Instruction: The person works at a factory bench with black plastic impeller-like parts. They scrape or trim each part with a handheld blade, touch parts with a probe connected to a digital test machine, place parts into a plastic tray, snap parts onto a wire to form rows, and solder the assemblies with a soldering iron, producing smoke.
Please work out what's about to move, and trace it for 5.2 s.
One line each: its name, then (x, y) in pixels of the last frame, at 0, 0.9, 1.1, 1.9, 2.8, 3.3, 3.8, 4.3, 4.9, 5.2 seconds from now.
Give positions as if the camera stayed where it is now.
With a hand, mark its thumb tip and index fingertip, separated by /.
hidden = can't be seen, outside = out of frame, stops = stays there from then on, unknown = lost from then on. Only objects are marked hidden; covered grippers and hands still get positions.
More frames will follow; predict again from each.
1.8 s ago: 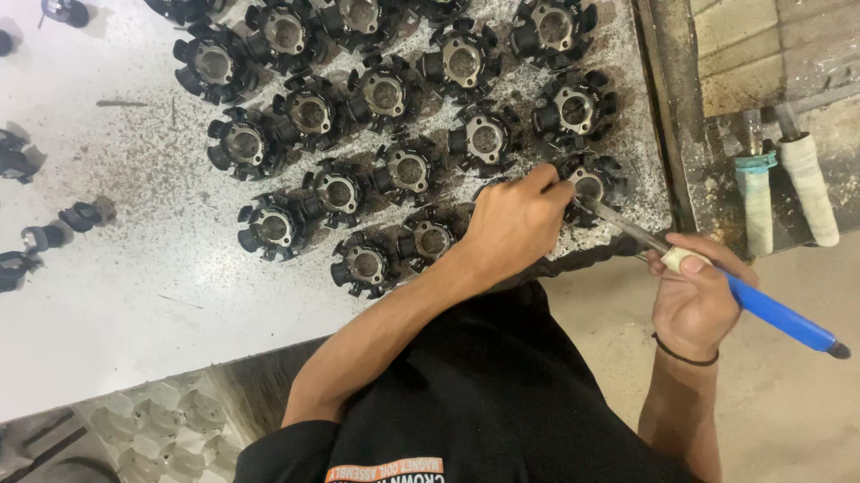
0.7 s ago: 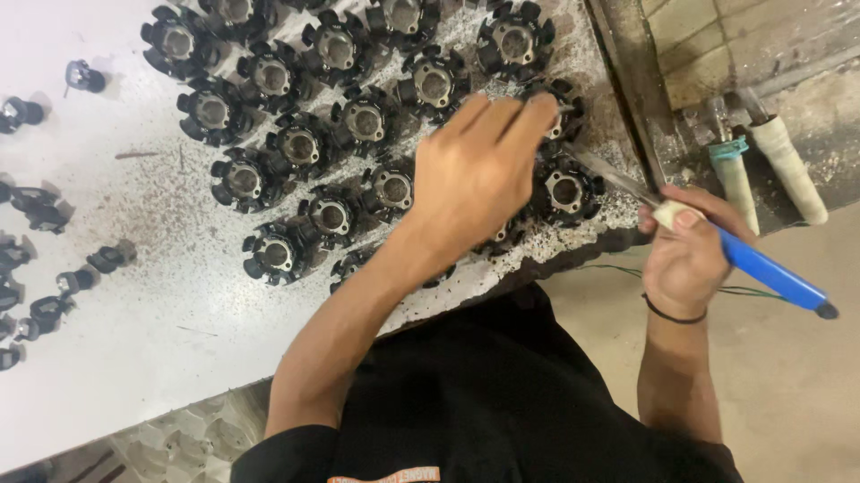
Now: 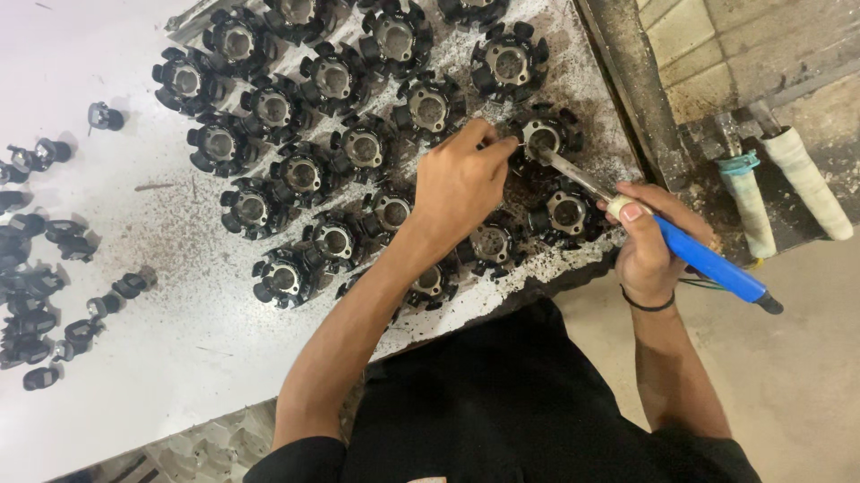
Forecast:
soldering iron with long blue handle: (653, 225) (662, 218) (664, 218) (662, 219) (684, 305) (653, 327) (678, 316) (698, 233) (642, 128) (638, 130)
left hand: (502, 158)/(516, 145) (513, 148)/(522, 143) (513, 151)/(522, 146) (516, 145)/(520, 141) (530, 230)/(538, 206) (522, 227)/(537, 209) (523, 230)/(539, 212) (470, 185)/(519, 151) (479, 94)/(484, 72) (476, 89)/(487, 83)
right hand: (636, 206)/(628, 188) (639, 201)/(629, 183) (647, 201)/(636, 183) (638, 203)/(629, 185) (666, 296)/(653, 271) (630, 311)/(634, 286) (667, 304)/(664, 281) (674, 214)/(668, 195) (620, 107)/(606, 95) (616, 110)/(603, 100)

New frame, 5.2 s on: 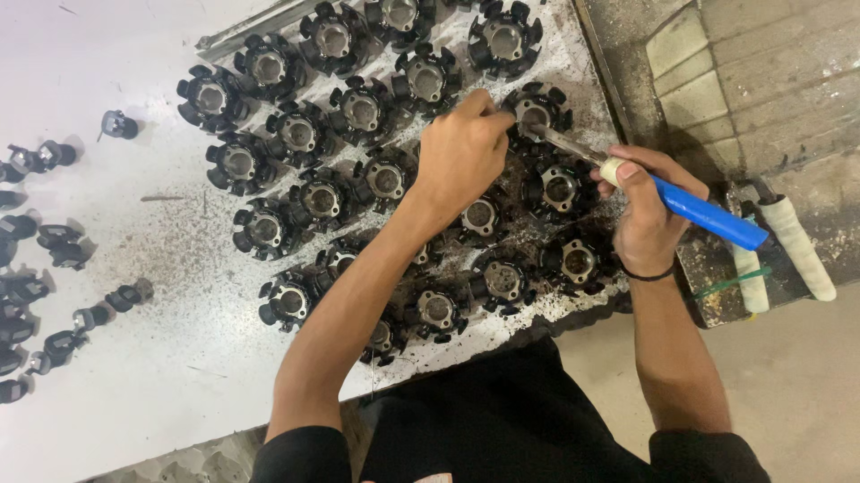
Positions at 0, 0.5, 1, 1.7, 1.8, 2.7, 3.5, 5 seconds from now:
soldering iron with long blue handle: (645, 184) (647, 174) (650, 178) (651, 178) (648, 178) outside (859, 195) (859, 195)
soldering iron with taped short blue handle: hidden hidden hidden hidden hidden outside outside (641, 135)
thin solder wire: hidden hidden hidden hidden hidden (509, 352) (559, 369) (481, 229)
left hand: (496, 131)/(506, 127) (501, 129)/(511, 122) (502, 125)/(509, 124) (507, 119)/(507, 121) (503, 123)/(504, 122) (509, 346)/(518, 343) (543, 372)/(551, 367) (404, 212)/(440, 216)
right hand: (629, 165)/(615, 154) (634, 158)/(616, 147) (636, 160)/(618, 147) (633, 160)/(617, 147) (634, 161)/(618, 146) outside (767, 225)/(802, 214) (637, 126)/(619, 86)

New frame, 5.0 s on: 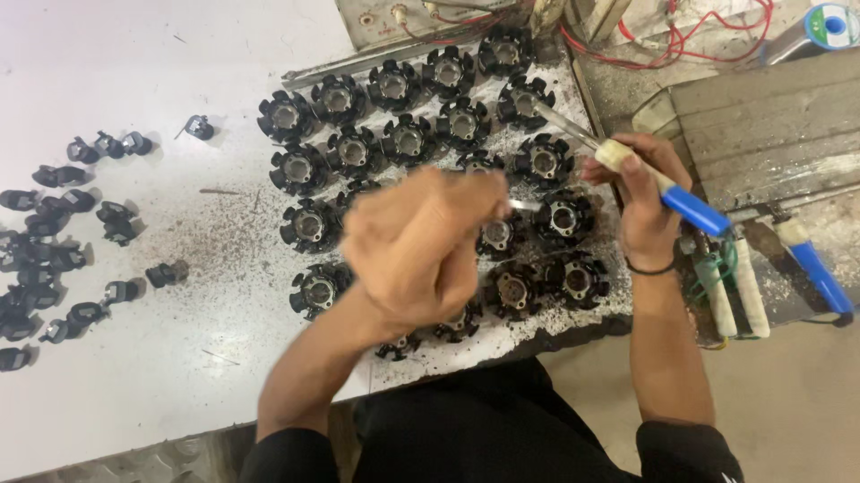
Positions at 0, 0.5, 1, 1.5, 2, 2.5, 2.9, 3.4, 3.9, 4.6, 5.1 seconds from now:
soldering iron with taped short blue handle: (632, 166) (613, 143) (611, 143) (606, 144) (607, 144) (611, 143) (608, 144) (608, 143) (591, 88) (582, 100) (585, 99)
thin solder wire: (519, 205) (387, 282) (392, 264) (411, 247) (410, 252) (415, 246) (415, 248) (409, 250) (407, 234) (403, 213) (402, 219)
left hand: (461, 189)/(490, 192) (504, 121)/(500, 103) (493, 114)/(504, 109) (500, 110)/(509, 110) (502, 112)/(512, 112) (503, 111)/(509, 111) (505, 109)/(510, 108) (508, 106)/(512, 103) unknown
right hand: (627, 166)/(613, 140) (607, 135)/(601, 128) (603, 135)/(599, 131) (599, 137)/(595, 131) (601, 134)/(594, 131) (602, 135)/(597, 130) (600, 135)/(593, 130) (605, 134)/(600, 127) (583, 77)/(581, 71) (573, 96)/(571, 91) (575, 95)/(573, 90)

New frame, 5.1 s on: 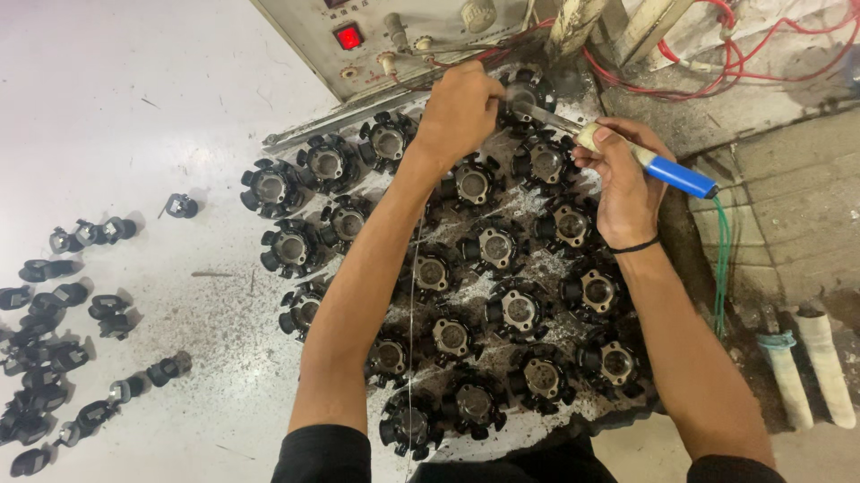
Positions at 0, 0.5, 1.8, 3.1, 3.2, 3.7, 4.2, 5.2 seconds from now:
soldering iron with taped short blue handle: (618, 148) (617, 148) (615, 148) outside outside outside outside outside
thin solder wire: (413, 275) (421, 267) (424, 272) (409, 338) (409, 326) (402, 324) outside hidden
left hand: (489, 98)/(501, 93) (496, 98)/(499, 96) (496, 98)/(499, 97) (504, 161)/(507, 144) (514, 168)/(517, 142) (507, 159)/(507, 139) (460, 184)/(470, 179) (239, 429)/(243, 421)
right hand: (604, 133)/(601, 124) (607, 131)/(605, 121) (597, 132)/(594, 120) outside outside outside outside (599, 372)/(643, 327)

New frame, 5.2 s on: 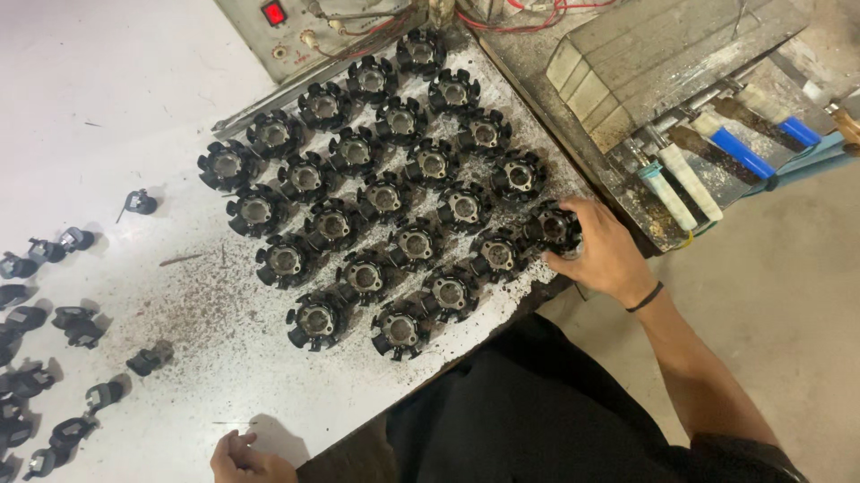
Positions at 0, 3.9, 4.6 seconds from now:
test probes with red leads: hidden outside (640, 201)
left hand: (231, 442)/(233, 436) (248, 406)/(243, 404) (233, 417)/(228, 415)
right hand: (545, 255)/(564, 205) outside (622, 211)/(616, 199)

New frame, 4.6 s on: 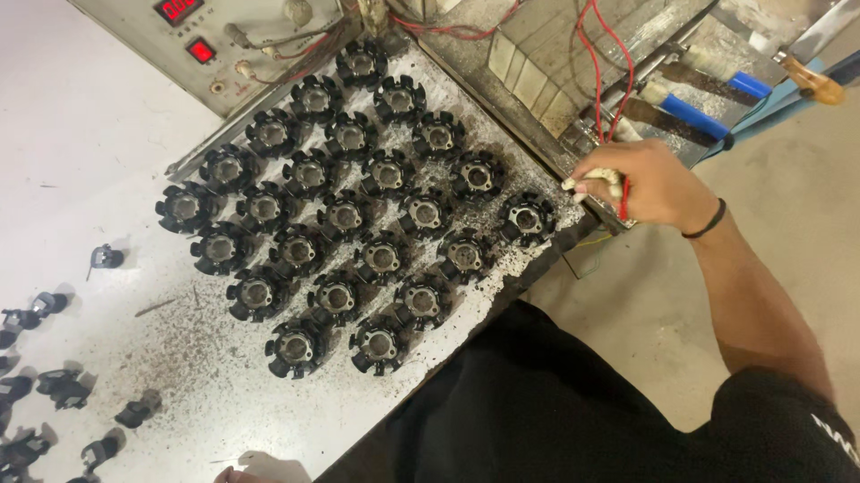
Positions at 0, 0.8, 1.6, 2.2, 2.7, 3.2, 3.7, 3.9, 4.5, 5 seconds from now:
test probes with red leads: (597, 181) (569, 197) (509, 162) (494, 126) (466, 118) (422, 71) (413, 64) (385, 36) (377, 38) (334, 68)
left hand: (238, 451)/(234, 449) (246, 468)/(240, 467) (250, 458)/(237, 470) (253, 461)/(243, 473) (260, 456)/(251, 465) (260, 461)/(251, 471) (261, 457)/(253, 466) (260, 456)/(251, 467) (261, 456)/(252, 464) (266, 457)/(260, 465)
right hand: (581, 193)/(574, 182) (556, 204)/(556, 194) (499, 160)/(502, 149) (482, 135)/(484, 123) (457, 119)/(459, 108) (412, 74)/(419, 66) (404, 66)/(407, 57) (371, 40)/(376, 30) (361, 38)/(366, 27) (316, 67)/(321, 57)

